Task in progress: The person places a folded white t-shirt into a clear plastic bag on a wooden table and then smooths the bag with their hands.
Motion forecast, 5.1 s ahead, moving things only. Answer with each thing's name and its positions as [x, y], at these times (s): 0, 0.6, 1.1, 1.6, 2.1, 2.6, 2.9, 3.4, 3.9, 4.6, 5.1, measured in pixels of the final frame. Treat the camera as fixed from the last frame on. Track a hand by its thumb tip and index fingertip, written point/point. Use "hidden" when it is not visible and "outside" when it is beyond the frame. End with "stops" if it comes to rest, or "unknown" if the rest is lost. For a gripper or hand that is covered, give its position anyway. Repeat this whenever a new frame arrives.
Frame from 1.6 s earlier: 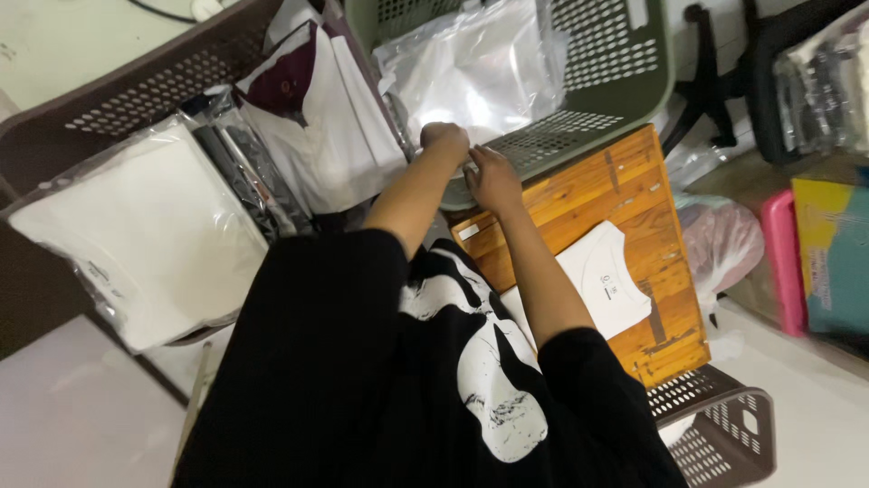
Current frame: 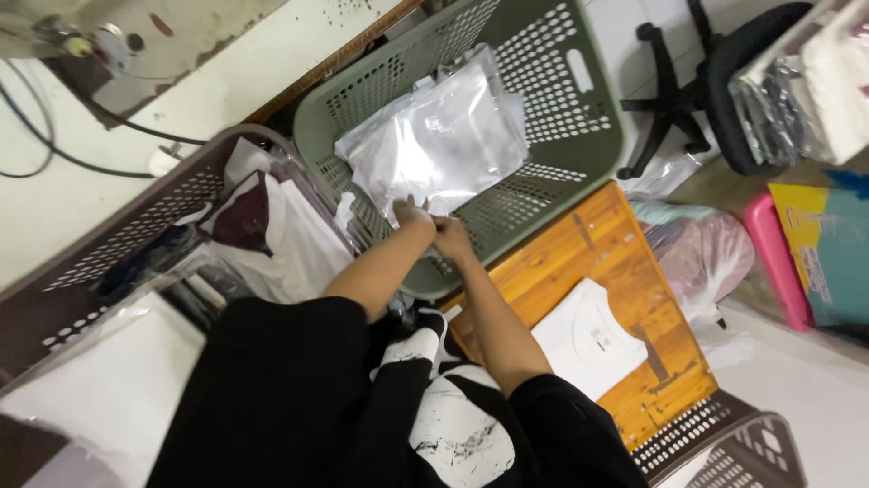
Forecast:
folded white t-shirt: [587, 342] [587, 342] [587, 342] [587, 342] [587, 342] [587, 342] [584, 329] [581, 356] [587, 391] [583, 400] [583, 400]
clear plastic bag: [437, 146] [564, 288] [723, 431] [641, 364] [607, 338] [601, 321] [608, 318] [605, 293] [619, 309] [607, 327] [607, 327]
left hand: [435, 224]/[424, 202] [538, 356]/[553, 351] [640, 467]/[656, 470] [548, 389]/[560, 386] [518, 365]/[538, 359] [541, 346]/[543, 337] [555, 349]/[555, 342] [546, 331]/[547, 326] [544, 367]/[552, 353] [559, 406]/[558, 374] [565, 401]/[555, 385]
right hand: [417, 224]/[421, 225] [592, 385]/[605, 367] outside [610, 435]/[627, 417] [584, 410]/[612, 403] [598, 402]/[614, 400] [582, 394]/[591, 399] [590, 418]/[596, 416] [588, 450]/[605, 445] [599, 437]/[606, 442] [605, 438]/[608, 437]

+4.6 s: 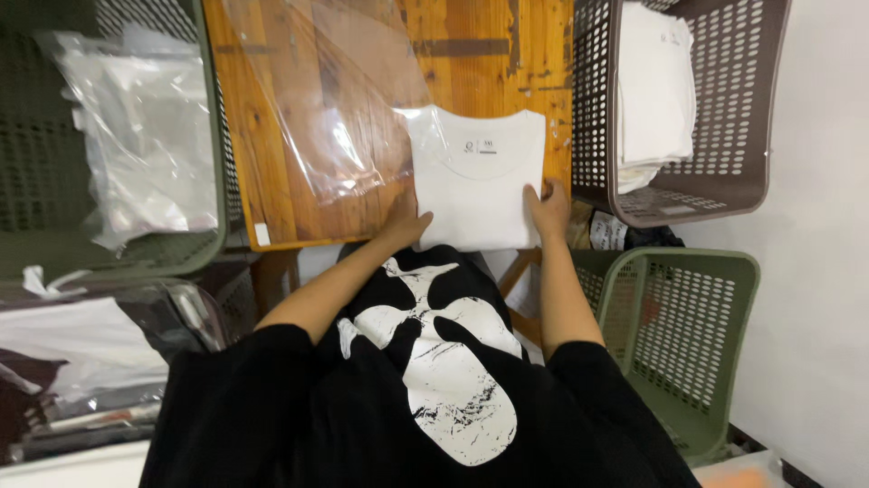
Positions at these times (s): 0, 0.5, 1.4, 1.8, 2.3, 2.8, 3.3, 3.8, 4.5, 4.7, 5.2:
folded white t-shirt: [477, 179] [483, 178] [490, 178] [487, 181] [498, 179] [481, 196] [463, 205] [454, 190] [447, 190] [446, 188] [462, 173]
clear plastic bag: [339, 92] [339, 92] [339, 92] [339, 92] [350, 112] [354, 106] [363, 110] [361, 109] [370, 111] [362, 109] [380, 98]
left hand: [436, 213]/[417, 190] [452, 201]/[436, 198] [499, 176]/[492, 169] [434, 200]/[437, 188] [375, 183]/[372, 173] [375, 172]/[370, 173] [394, 184]/[381, 167] [411, 185]/[401, 174] [412, 177]/[415, 156] [423, 177]/[426, 156] [424, 186]/[437, 171]
right hand: [526, 189]/[546, 182] [527, 183]/[535, 178] [502, 192]/[510, 184] [495, 197]/[507, 174] [510, 200]/[520, 175] [496, 219]/[502, 195] [491, 224]/[486, 202] [489, 208]/[477, 186] [485, 207]/[469, 185] [481, 206]/[465, 183] [482, 186]/[475, 160]

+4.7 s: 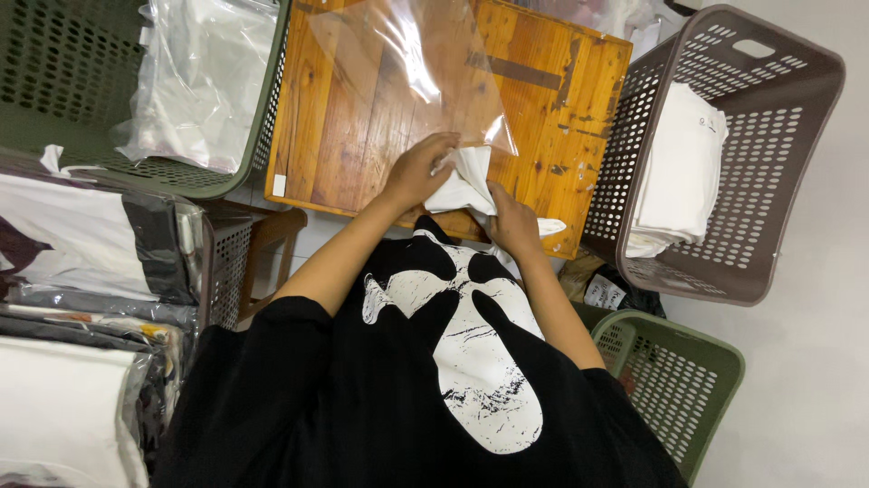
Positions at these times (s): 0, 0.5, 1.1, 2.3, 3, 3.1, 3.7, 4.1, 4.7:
folded white t-shirt: [466, 187] [486, 176] [484, 170] [490, 157] [474, 162] [472, 157] [474, 155] [453, 153] [456, 156]
clear plastic bag: [414, 79] [433, 74] [456, 74] [449, 81] [450, 75] [449, 74] [459, 85] [443, 94] [458, 97]
left hand: [450, 165]/[458, 144] [447, 174]/[464, 163] [455, 184]/[477, 172] [440, 176]/[452, 146] [438, 168]/[429, 147] [436, 169]/[432, 145] [416, 166]/[414, 150] [435, 169]/[440, 164] [426, 172]/[429, 170]
right hand: [495, 212]/[486, 186] [502, 192]/[502, 166] [496, 191]/[504, 159] [499, 175]/[512, 143] [474, 184]/[499, 160] [479, 174]/[497, 156] [487, 171]/[510, 148] [466, 172]/[484, 147] [471, 179]/[489, 149]

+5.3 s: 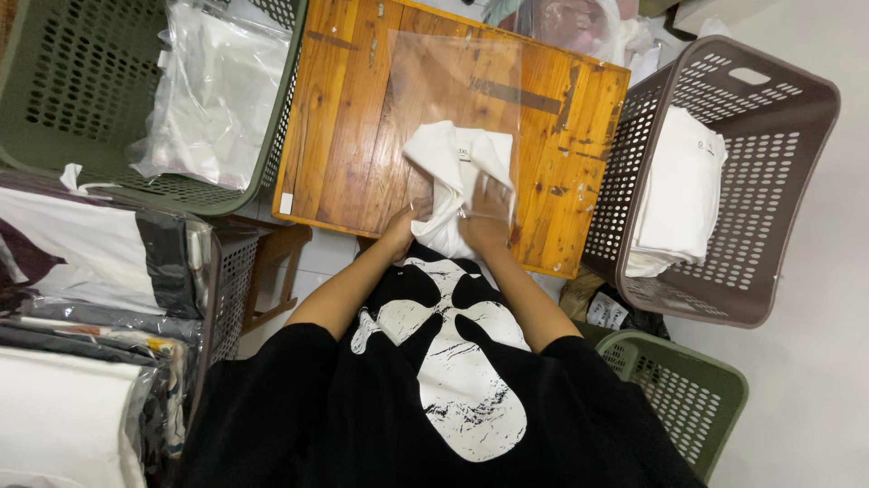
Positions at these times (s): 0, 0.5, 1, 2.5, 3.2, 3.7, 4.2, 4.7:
clear plastic bag: [454, 129] [446, 134] [443, 130] [439, 134] [436, 135] [424, 129] [426, 144] [445, 136]
left hand: [424, 199]/[432, 198] [429, 205]/[431, 203] [415, 200]/[426, 210] [414, 215]/[419, 218] [398, 196]/[418, 199] [412, 227]/[398, 198] [383, 179]/[374, 178] [404, 195]/[366, 180]
right hand: [461, 209]/[476, 177] [430, 204]/[421, 171] [439, 179]/[465, 145] [427, 188]/[427, 156] [419, 263]/[407, 213] [433, 258]/[414, 246] [446, 268]/[424, 259] [437, 253]/[417, 231]

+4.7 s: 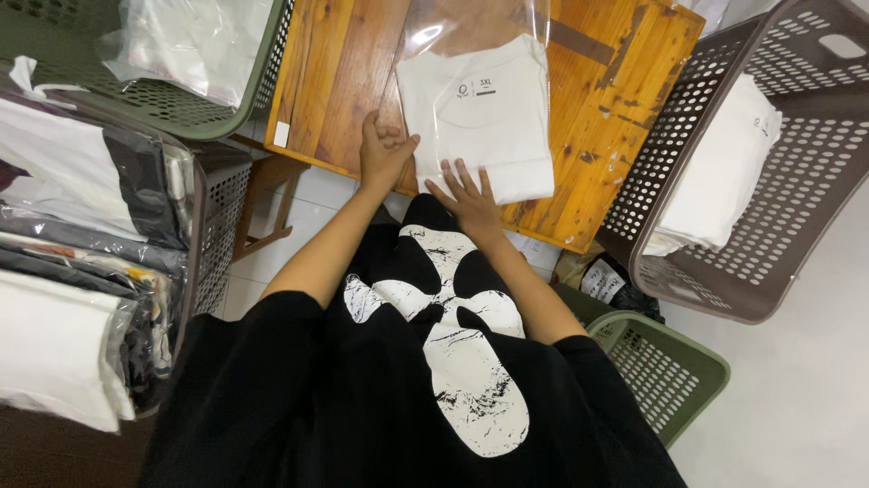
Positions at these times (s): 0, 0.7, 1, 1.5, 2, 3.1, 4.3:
folded white t-shirt: [477, 122] [473, 117] [465, 121] [466, 122] [472, 128] [474, 122] [478, 91]
clear plastic bag: [474, 75] [483, 66] [480, 67] [482, 59] [488, 79] [480, 107] [478, 98]
left hand: [418, 141]/[376, 116] [407, 142]/[399, 126] [389, 148]/[387, 140] [389, 128]/[391, 124] [384, 158]/[386, 155] [385, 183]/[383, 181] [397, 174]/[377, 168]
right hand: [447, 210]/[428, 184] [521, 171]/[534, 150] [530, 160]/[526, 157] [529, 155]/[526, 155] [529, 190]/[526, 189] [514, 210]/[519, 206] [511, 206]/[512, 183]

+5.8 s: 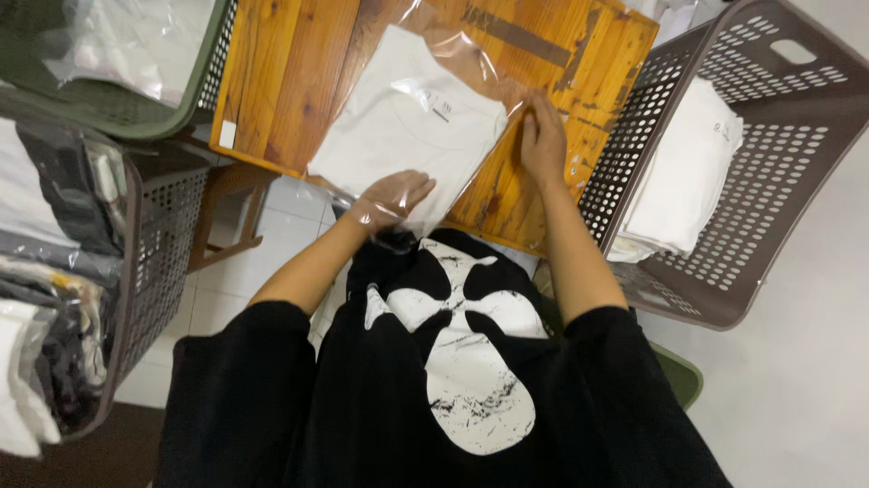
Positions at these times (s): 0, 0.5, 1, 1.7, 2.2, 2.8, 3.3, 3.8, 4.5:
folded white t-shirt: [407, 133] [410, 135] [412, 136] [416, 135] [412, 134] [415, 128] [412, 128] [409, 129] [421, 97]
clear plastic bag: [414, 129] [416, 129] [416, 132] [420, 130] [418, 125] [420, 117] [419, 116] [414, 123] [424, 97]
left hand: [419, 200]/[432, 182] [444, 206]/[457, 172] [445, 203]/[462, 175] [451, 200]/[469, 164] [441, 174]/[413, 132] [433, 149]/[407, 85] [435, 134]/[407, 80] [375, 201]/[350, 169] [361, 177]/[341, 158]
right hand: [529, 121]/[529, 98] [502, 127]/[528, 88] [504, 128]/[520, 100] [457, 189]/[467, 181] [449, 175]/[453, 154] [461, 181]/[466, 156] [453, 158]/[457, 123] [447, 177]/[451, 137] [490, 134]/[490, 134]

